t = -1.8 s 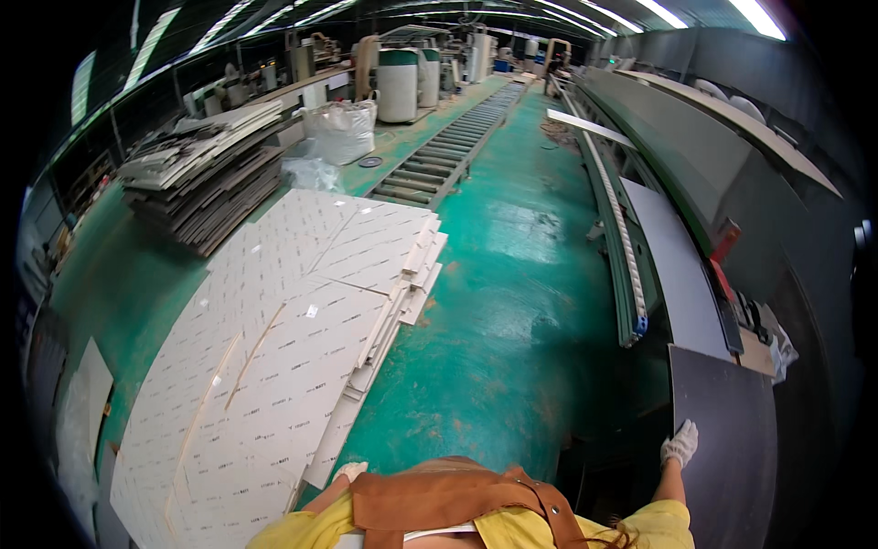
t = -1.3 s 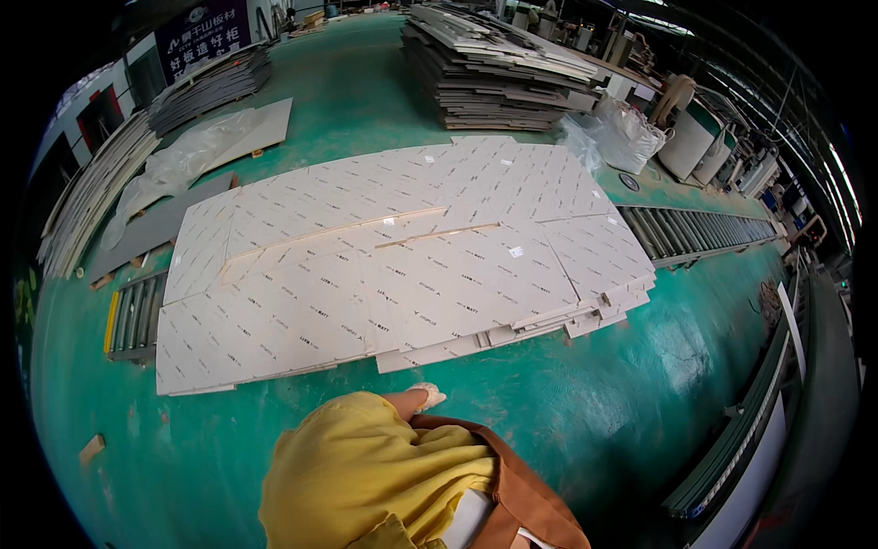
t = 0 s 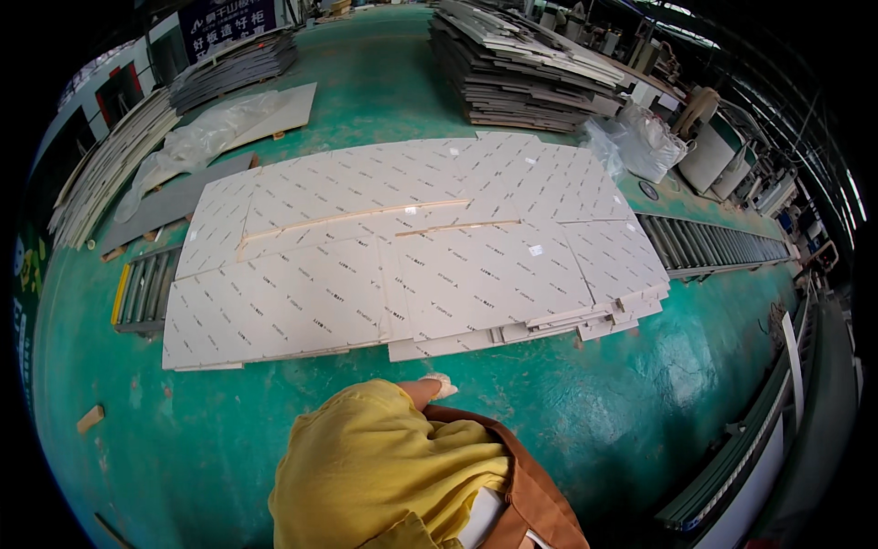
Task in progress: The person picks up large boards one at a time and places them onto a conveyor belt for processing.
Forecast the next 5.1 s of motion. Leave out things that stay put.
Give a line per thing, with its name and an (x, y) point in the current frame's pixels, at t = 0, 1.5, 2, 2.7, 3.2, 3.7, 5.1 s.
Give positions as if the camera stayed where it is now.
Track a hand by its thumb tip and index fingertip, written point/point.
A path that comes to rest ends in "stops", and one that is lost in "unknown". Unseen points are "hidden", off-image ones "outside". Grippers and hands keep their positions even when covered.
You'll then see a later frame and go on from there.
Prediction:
long white printed board: (794, 368) (794, 368) (794, 368) (794, 368) (794, 368) (794, 368) (760, 496)
left hand: (457, 388)/(441, 395) (461, 389)/(447, 396) (471, 385)/(458, 391) (468, 392)/(465, 388) (487, 387)/(474, 391) (505, 408)/(490, 407) (744, 453)/(740, 458)

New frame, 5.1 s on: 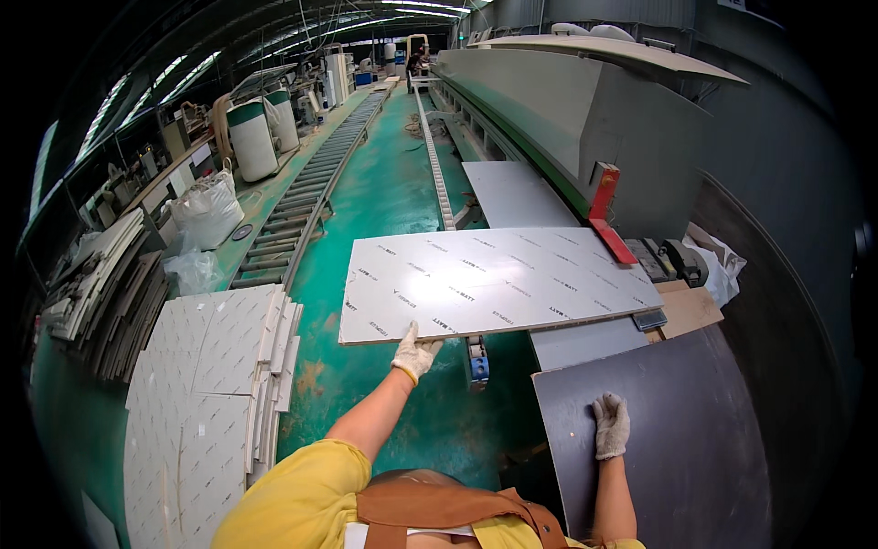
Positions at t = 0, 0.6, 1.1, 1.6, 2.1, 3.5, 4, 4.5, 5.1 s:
long white printed board: (501, 281) (465, 354) (451, 383) (351, 442) (232, 472) (196, 455) (207, 419) stops
left hand: (412, 321)/(423, 321) (404, 422)/(413, 412) (325, 423)/(339, 416) (297, 517)/(305, 501) outside (211, 503)/(222, 506) (224, 483)/(235, 490) (280, 403)/(282, 411) (296, 414)/(297, 425)
right hand: (623, 402)/(611, 399) (645, 396)/(646, 396) (641, 392)/(648, 408) (575, 383)/(587, 390) (273, 343)/(291, 346) (209, 401)/(214, 405) (310, 385)/(316, 387) (457, 324)/(478, 334) (440, 322)/(459, 318)

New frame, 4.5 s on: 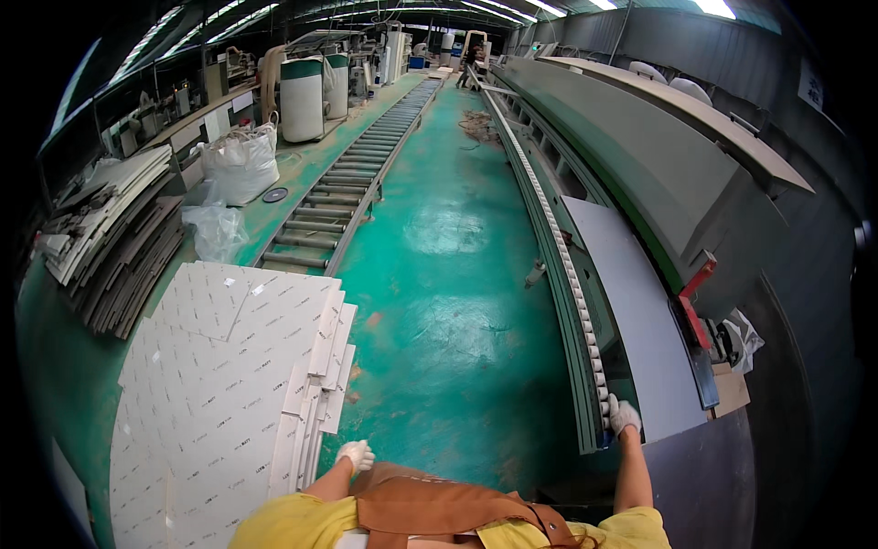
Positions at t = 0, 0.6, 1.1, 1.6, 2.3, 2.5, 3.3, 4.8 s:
left hand: (358, 442)/(361, 452) (383, 459)/(381, 470) (349, 513)/(349, 521) (355, 509)/(358, 518) (364, 497)/(359, 502) (368, 491)/(362, 497) (368, 488)/(362, 493) (362, 507)/(362, 514)
right hand: (606, 391)/(615, 400) (577, 381)/(592, 378) (569, 343)/(585, 344) (569, 356)/(576, 350) (578, 362)/(592, 355) (570, 345)/(583, 343) (574, 342)/(589, 341) (576, 362)/(589, 357)

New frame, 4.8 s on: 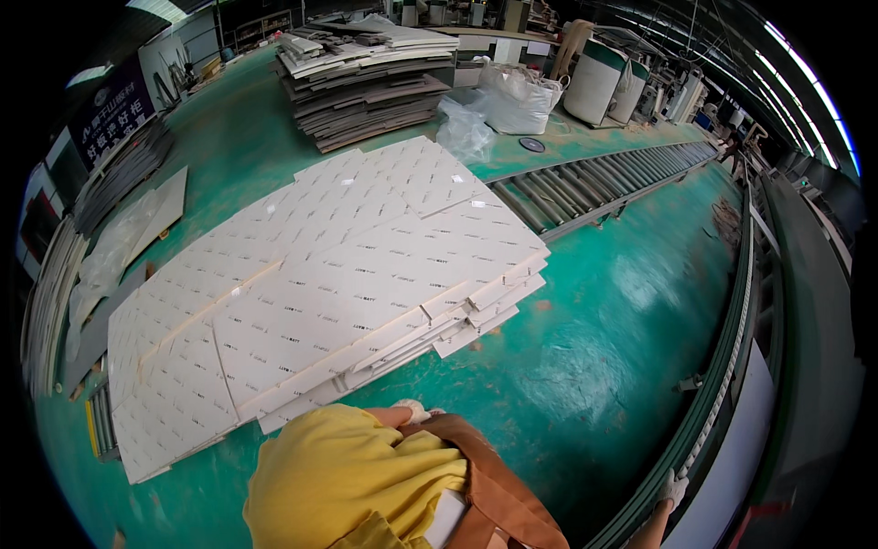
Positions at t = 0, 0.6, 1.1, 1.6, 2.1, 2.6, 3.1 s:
right hand: (672, 472)/(681, 477) (683, 455)/(690, 465) stops

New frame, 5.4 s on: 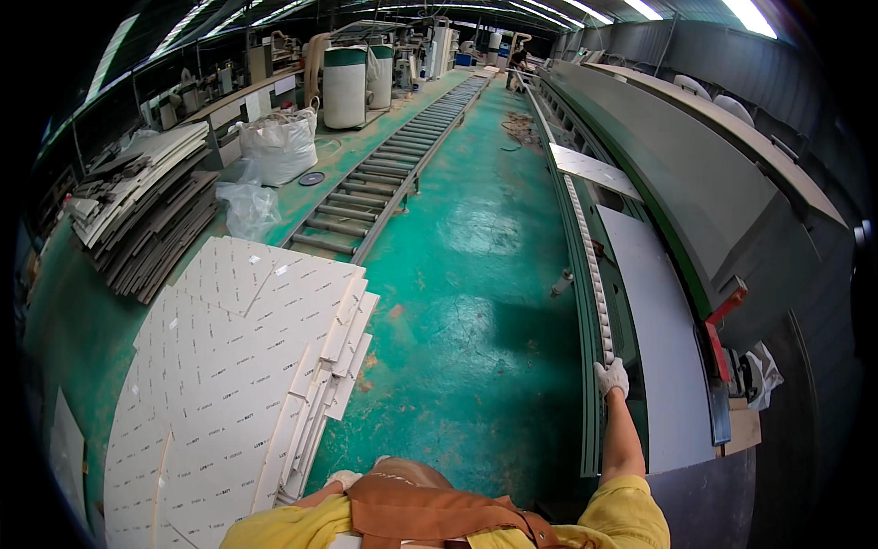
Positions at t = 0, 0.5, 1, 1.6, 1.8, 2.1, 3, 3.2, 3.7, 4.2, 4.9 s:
short white printed board: (595, 170) (595, 170) (595, 170) (595, 170) (595, 170) (595, 170) (595, 170) (595, 170) (595, 170) (695, 340) (754, 404)
left hand: (363, 475)/(356, 480) (363, 476)/(356, 480) (363, 474)/(357, 479) (363, 476)/(356, 480) (363, 476)/(356, 480) (362, 476)/(356, 482) (362, 473)/(357, 479) (361, 472)/(355, 478) (354, 466)/(348, 473) (360, 460)/(357, 460) (534, 419)/(533, 434)
right hand: (597, 365)/(612, 367) (596, 363)/(611, 365) (597, 363)/(612, 365) (596, 364)/(611, 366) (598, 364)/(613, 366) (597, 364)/(612, 367) (613, 358)/(628, 356) (585, 354)/(592, 350) (618, 335)/(598, 335) (622, 374)/(606, 369) (608, 456)/(595, 449)

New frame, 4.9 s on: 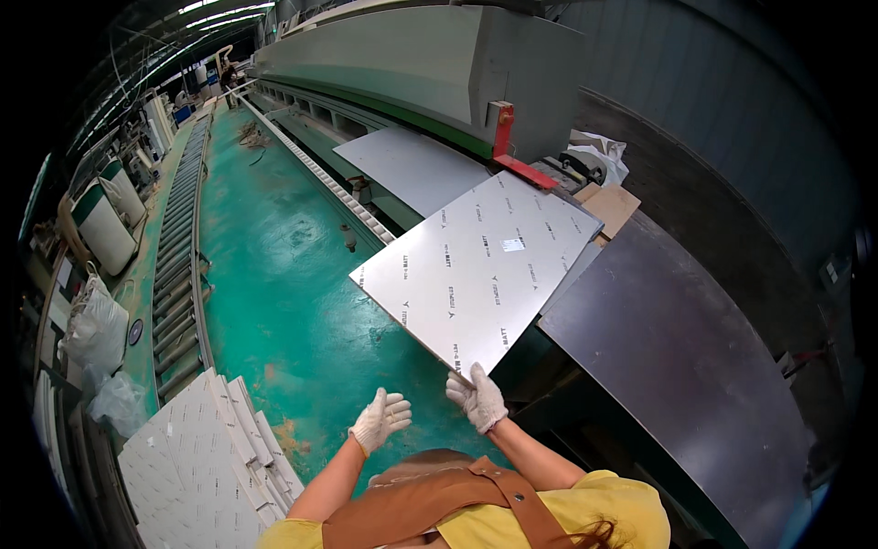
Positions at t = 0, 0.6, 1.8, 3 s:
short white printed board: (480, 268) (268, 538) hidden outside
left hand: (382, 393)/(399, 401) (311, 451)/(323, 460) outside outside
right hand: (473, 366)/(458, 369) (573, 361)/(586, 357) (268, 406)/(294, 412) (152, 518)/(158, 512)

